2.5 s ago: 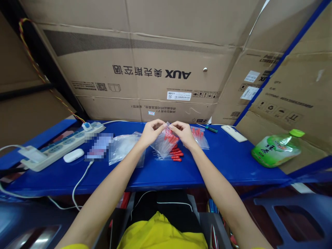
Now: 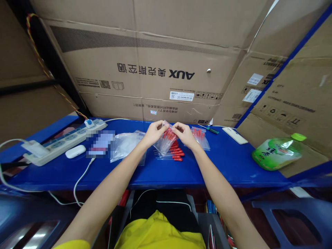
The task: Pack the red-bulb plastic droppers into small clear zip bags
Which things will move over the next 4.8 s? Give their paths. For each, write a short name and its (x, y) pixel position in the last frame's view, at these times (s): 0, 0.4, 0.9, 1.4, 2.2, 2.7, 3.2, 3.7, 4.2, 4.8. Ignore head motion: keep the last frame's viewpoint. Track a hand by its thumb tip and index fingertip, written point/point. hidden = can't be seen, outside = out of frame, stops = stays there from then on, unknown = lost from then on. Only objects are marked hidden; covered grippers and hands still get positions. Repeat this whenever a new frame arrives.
clear zip bag of droppers: (165, 140) (166, 143) (167, 147) (172, 143) (167, 141) (170, 139) (174, 132) (186, 137) (190, 139) (194, 138)
stack of empty clear zip bags: (126, 146) (126, 146) (126, 146) (126, 146) (126, 146) (126, 146) (126, 146) (126, 146) (126, 146) (133, 148)
left hand: (171, 125)/(168, 129) (173, 127)/(170, 132) (175, 132)/(171, 137) (171, 128)/(168, 131) (168, 126)/(165, 129) (171, 124)/(169, 129) (173, 129)/(170, 132) (151, 119)/(152, 121) (136, 123)/(133, 124) (134, 135)/(130, 132)
right hand: (171, 129)/(173, 132) (171, 129)/(173, 132) (171, 134)/(174, 139) (170, 132)/(174, 136) (172, 131)/(178, 136) (172, 128)/(174, 135) (185, 119)/(186, 124) (193, 124)/(194, 127) (194, 123)/(195, 126) (175, 126)/(174, 129)

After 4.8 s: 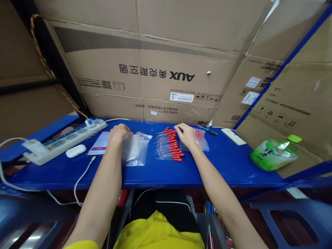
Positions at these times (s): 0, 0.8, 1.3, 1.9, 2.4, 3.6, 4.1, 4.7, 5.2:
small clear zip bag: (127, 142) (134, 126) (139, 118) (146, 121) (151, 123) (164, 130) (172, 124) (159, 125) (159, 126)
stack of empty clear zip bags: (134, 148) (137, 151) (137, 151) (137, 149) (125, 147) stops
left hand: (134, 135)/(130, 133) (137, 115)/(136, 112) (144, 112)/(140, 106) (142, 112)/(134, 110) (158, 119)/(154, 118) (167, 131)/(162, 137) (172, 132)/(167, 139) (161, 120)/(164, 120) (156, 117)/(160, 119)
right hand: (175, 127)/(174, 130) (174, 128)/(171, 131) (156, 146)/(155, 142) (150, 148)/(151, 150) (159, 133)/(160, 131) (172, 131)/(172, 126) (180, 126)/(177, 122) (167, 131)/(169, 123) (170, 129)/(169, 125)

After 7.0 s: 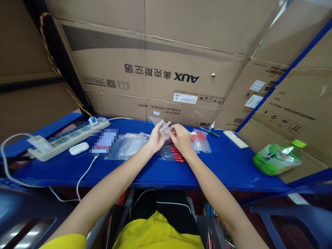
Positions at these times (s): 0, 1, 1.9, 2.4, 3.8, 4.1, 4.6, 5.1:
small clear zip bag: (161, 127) (149, 125) (151, 125) (154, 126) (147, 124) (140, 123) (153, 126) (154, 127)
red-bulb plastic dropper: hidden hidden (165, 130) (159, 132) (149, 126) (143, 124) hidden hidden
red-bulb plastic dropper: hidden hidden hidden hidden (171, 132) (170, 124) (160, 131) (159, 131)
left hand: (163, 121)/(167, 122) (147, 115)/(149, 117) (150, 118)/(152, 120) (158, 120)/(160, 122) (145, 119)/(148, 118) (137, 117)/(141, 116) (156, 122)/(157, 122) (157, 122)/(158, 123)
right hand: (168, 131)/(169, 131) (175, 140)/(173, 139) (171, 132)/(170, 131) (164, 135)/(163, 134) (178, 132)/(176, 132) (180, 127)/(178, 126) (163, 136)/(161, 135) (163, 136)/(161, 135)

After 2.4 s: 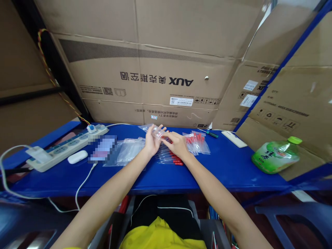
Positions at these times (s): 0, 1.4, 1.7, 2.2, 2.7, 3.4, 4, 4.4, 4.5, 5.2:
small clear zip bag: (152, 130) (145, 129) (139, 128) (151, 131) (152, 131) (152, 131) (152, 131) (148, 131) (146, 131) (144, 130)
red-bulb plastic dropper: (157, 136) (147, 130) (141, 129) hidden hidden hidden hidden hidden hidden hidden
red-bulb plastic dropper: hidden (170, 135) (167, 127) (158, 136) (157, 135) (156, 133) (153, 135) hidden hidden hidden
left hand: (155, 124)/(157, 127) (143, 124)/(146, 123) (135, 123)/(139, 121) (154, 126)/(155, 127) (155, 127)/(156, 127) (156, 126)/(156, 126) (155, 126)/(156, 125) (149, 126)/(151, 124) (148, 126)/(150, 124) (143, 125)/(146, 122)
right hand: (162, 139)/(161, 137) (176, 135)/(174, 135) (177, 131)/(175, 129) (161, 140)/(159, 139) (161, 140)/(159, 139) (163, 137)/(162, 134) (160, 141)/(158, 140) (177, 132)/(173, 130) (180, 132)/(177, 128) (176, 138)/(174, 135)

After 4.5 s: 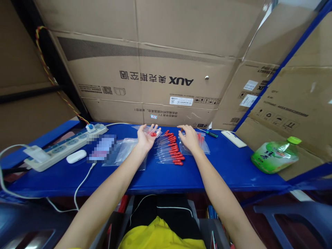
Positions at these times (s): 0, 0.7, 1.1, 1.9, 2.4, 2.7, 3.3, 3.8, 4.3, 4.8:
small clear zip bag: (146, 130) (143, 129) (138, 129) (152, 132) (153, 130) (153, 130) (154, 130) (152, 130) (147, 130) (144, 129)
red-bulb plastic dropper: hidden (167, 135) (166, 129) (158, 138) (157, 137) (156, 136) (157, 134) (154, 133) hidden hidden
left hand: (147, 125)/(150, 123) (142, 124)/(146, 121) (137, 124)/(137, 123) (155, 129)/(156, 128) (154, 128)/(155, 126) (153, 128)/(155, 126) (154, 129)/(156, 126) (153, 128)/(155, 126) (146, 125)/(147, 126) (142, 124)/(143, 125)
right hand: (180, 131)/(176, 128) (176, 137)/(174, 135) (177, 131)/(177, 131) (161, 140)/(160, 139) (161, 138)/(162, 138) (161, 139)/(159, 138) (163, 137)/(160, 136) (164, 134)/(165, 137) (173, 140)/(173, 139) (176, 132)/(175, 131)

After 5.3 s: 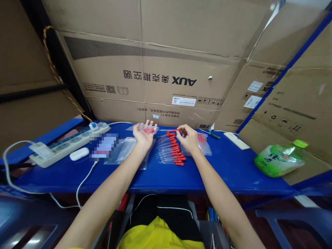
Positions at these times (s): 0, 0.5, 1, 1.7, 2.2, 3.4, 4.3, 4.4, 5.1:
small clear zip bag: (143, 128) (150, 130) (155, 131) (152, 127) (148, 128) (150, 127) (156, 130) stops
red-bulb plastic dropper: (170, 130) (157, 137) (157, 135) hidden hidden hidden hidden hidden hidden
red-bulb plastic dropper: hidden hidden hidden hidden (168, 140) (159, 134) (158, 133) (158, 133) (157, 131)
left hand: (140, 124)/(142, 124) (149, 125)/(151, 125) (158, 128)/(160, 125) (151, 125)/(155, 118) (147, 125)/(148, 123) (150, 126)/(152, 120) (159, 129)/(162, 121) (159, 130)/(162, 122) (153, 126)/(160, 117)
right hand: (178, 132)/(178, 132) (163, 140)/(160, 137) (162, 139)/(163, 140) (171, 134)/(172, 133) (175, 142)/(174, 142) (164, 138)/(164, 136) (165, 138)/(162, 138) (165, 138)/(163, 138) (165, 140)/(166, 127)

